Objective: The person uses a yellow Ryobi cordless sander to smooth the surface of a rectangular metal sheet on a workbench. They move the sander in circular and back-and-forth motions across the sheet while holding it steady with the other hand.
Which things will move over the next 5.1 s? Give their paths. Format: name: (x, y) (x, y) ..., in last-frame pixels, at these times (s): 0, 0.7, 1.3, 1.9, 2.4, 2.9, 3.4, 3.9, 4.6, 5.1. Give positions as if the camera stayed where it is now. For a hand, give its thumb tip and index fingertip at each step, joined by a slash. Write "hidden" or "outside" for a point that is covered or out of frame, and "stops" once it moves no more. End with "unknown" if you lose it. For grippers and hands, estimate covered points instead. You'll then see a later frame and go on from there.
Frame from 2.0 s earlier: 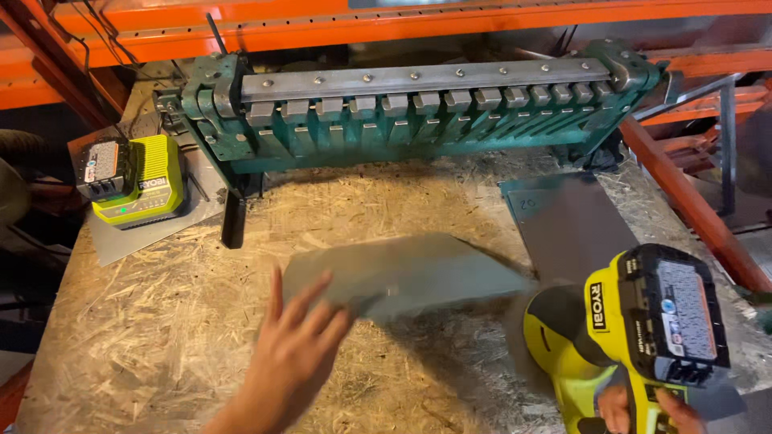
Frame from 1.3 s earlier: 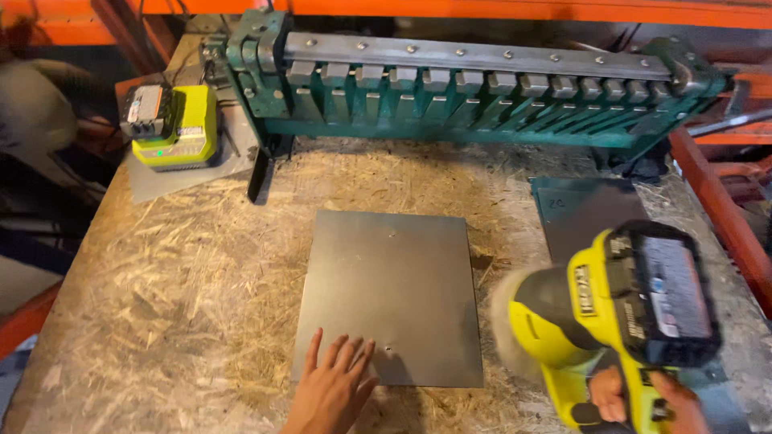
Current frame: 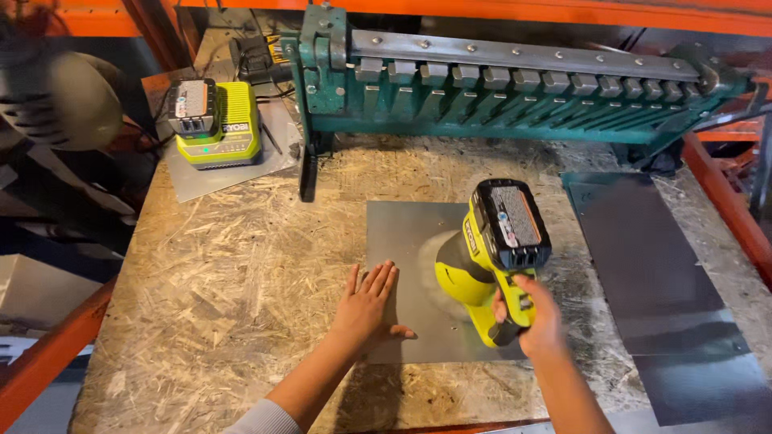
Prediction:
yellow Ryobi cordless sander: (490, 259) (491, 235) (522, 215) (547, 226) (505, 243) (481, 277) (492, 314) (533, 330) (544, 330) (478, 285)
left hand: (414, 337)/(395, 267) (414, 338)/(394, 268) (414, 341)/(396, 268) (413, 339)/(395, 268) (409, 337)/(393, 267) (413, 338)/(395, 268) (412, 334)/(394, 265) (413, 334)/(394, 265) (400, 305)/(397, 264) (381, 274)/(396, 268)
right hand: (520, 278)/(502, 296) (518, 250)/(498, 266) (543, 219)/(523, 235) (573, 233)/(547, 245) (528, 258)/(507, 273) (509, 303)/(491, 318) (531, 353)/(506, 370) (571, 364)/(542, 384) (581, 363)/(553, 379) (512, 313)/(486, 330)

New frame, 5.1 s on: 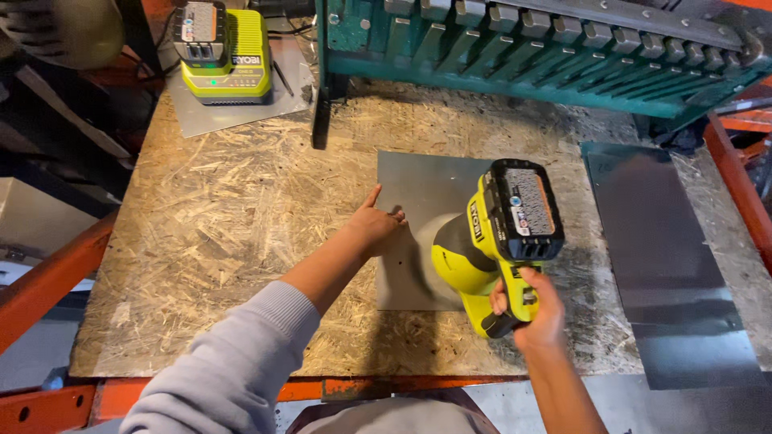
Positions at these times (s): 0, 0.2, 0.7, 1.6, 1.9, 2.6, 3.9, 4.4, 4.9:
yellow Ryobi cordless sander: (495, 244) (479, 245) (454, 267) (538, 283) (569, 285) (542, 254) (487, 210) (493, 211) (498, 211)
left hand: (390, 230)/(405, 225) (393, 232)/(406, 225) (394, 232)/(396, 234) (413, 280)/(413, 228) (410, 299)/(413, 237) (392, 290)/(409, 254) (446, 360)/(446, 300) stops
right hand: (527, 272)/(498, 288) (510, 277)/(482, 293) (487, 306)/(463, 325) (573, 320)/(542, 332) (602, 318)/(578, 325) (572, 285)/(549, 295) (514, 234)/(494, 248) (521, 233)/(504, 243) (522, 233)/(503, 244)

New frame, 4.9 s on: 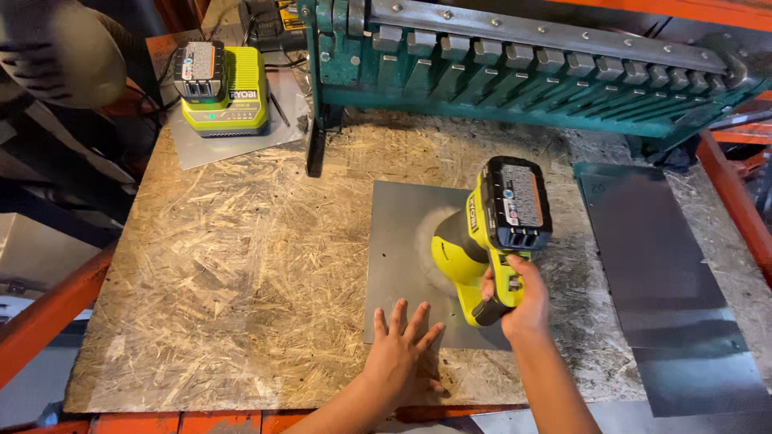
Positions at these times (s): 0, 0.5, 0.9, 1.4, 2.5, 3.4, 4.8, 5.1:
yellow Ryobi cordless sander: (490, 237) (486, 241) (490, 242) (488, 247) (487, 244) (488, 229) (492, 239) (506, 237)
right hand: (515, 259)/(496, 270) (507, 264)/(495, 272) (512, 263)/(496, 273) (503, 271)/(491, 281) (503, 262)/(488, 268) (506, 246)/(498, 255) (511, 260)/(501, 266) (525, 254)/(508, 268)

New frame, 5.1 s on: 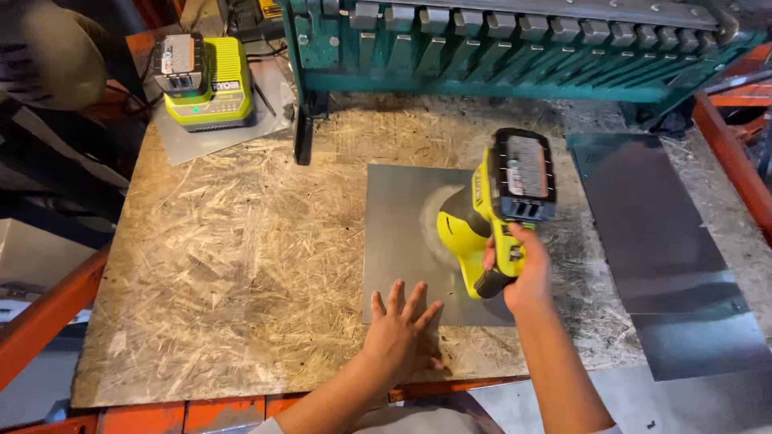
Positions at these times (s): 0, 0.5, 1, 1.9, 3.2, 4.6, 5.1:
yellow Ryobi cordless sander: (495, 210) (480, 211) (489, 206) (503, 208) (500, 211) (446, 202) (426, 199)
right hand: (515, 226)/(498, 241) (497, 230)/(483, 244) (507, 220)/(495, 233) (520, 221)/(511, 231) (517, 226)/(507, 236) (464, 222)/(455, 232) (445, 221)/(434, 235)

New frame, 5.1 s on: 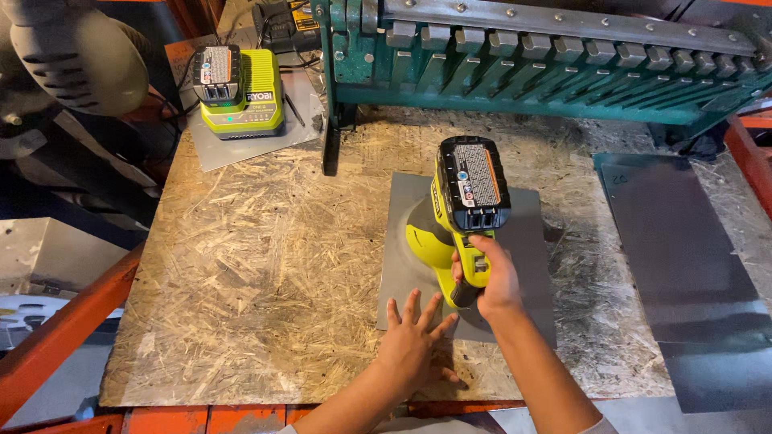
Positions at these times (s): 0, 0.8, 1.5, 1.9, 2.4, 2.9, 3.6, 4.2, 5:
yellow Ryobi cordless sander: (456, 217) (464, 208) (449, 191) (453, 186) (454, 184) (438, 187) (430, 178) (431, 179) (436, 180)
left hand: (458, 381)/(456, 315) (458, 382)/(458, 314) (457, 385)/(457, 315) (459, 385)/(457, 315) (460, 385)/(457, 314) (457, 392)/(457, 316) (460, 401)/(458, 321) stops
right hand: (475, 239)/(463, 253) (479, 228)/(471, 238) (464, 207)/(456, 217) (467, 199)/(460, 208) (466, 197)/(455, 208) (448, 198)/(438, 214) (438, 186)/(429, 206) (442, 190)/(433, 206) (447, 190)/(439, 205)

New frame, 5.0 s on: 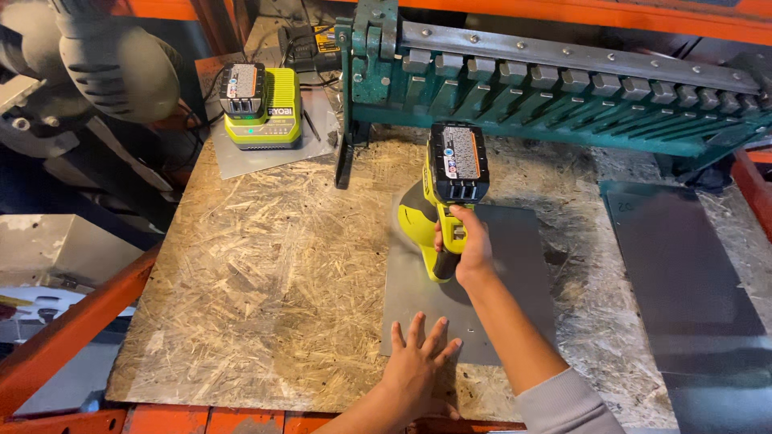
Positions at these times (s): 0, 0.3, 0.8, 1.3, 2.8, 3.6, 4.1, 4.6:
yellow Ryobi cordless sander: (444, 198) (449, 199) (474, 203) (496, 208) (543, 232) (480, 238) (437, 238) (465, 239)
left hand: (459, 420)/(459, 341) (461, 417)/(460, 340) (459, 413)/(459, 337) (456, 413)/(459, 338) stops
right hand: (454, 208)/(446, 222) (460, 208)/(447, 225) (486, 214)/(476, 225) (508, 216)/(496, 228) (559, 241)/(545, 254) (497, 259)/(485, 270) (458, 263)/(443, 282) (487, 263)/(471, 280)

